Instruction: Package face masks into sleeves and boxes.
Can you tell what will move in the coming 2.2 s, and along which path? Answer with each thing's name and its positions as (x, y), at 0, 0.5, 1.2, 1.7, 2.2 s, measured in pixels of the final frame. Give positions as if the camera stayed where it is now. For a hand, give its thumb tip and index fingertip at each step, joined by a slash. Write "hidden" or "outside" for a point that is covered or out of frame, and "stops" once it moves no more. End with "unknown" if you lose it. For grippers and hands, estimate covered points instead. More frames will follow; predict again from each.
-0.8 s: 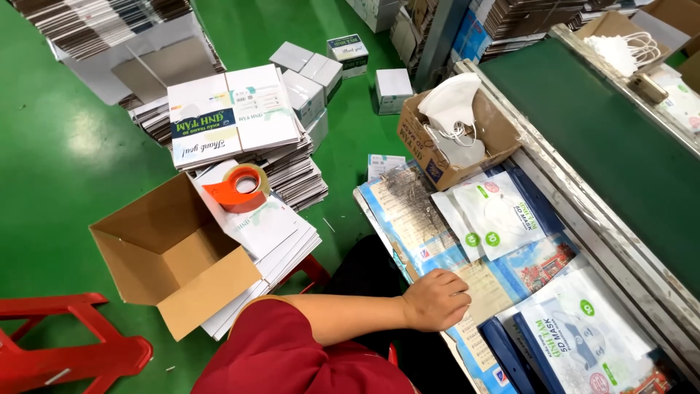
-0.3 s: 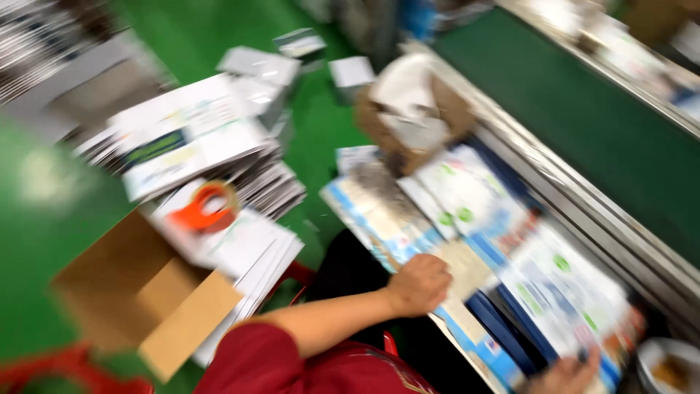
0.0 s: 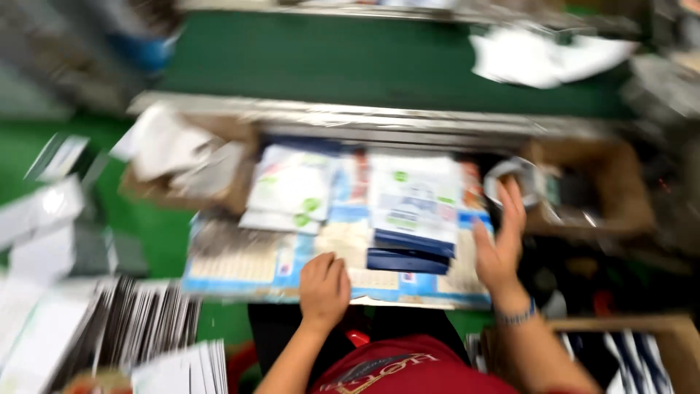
left hand: (347, 275)/(345, 262) (350, 274)/(346, 262) (365, 294)/(359, 275) (367, 286)/(361, 271) (370, 274)/(362, 260)
right hand: (477, 220)/(500, 188) (402, 195)/(406, 163) (352, 299)/(338, 269) (353, 286)/(343, 257) (362, 243)/(361, 233)

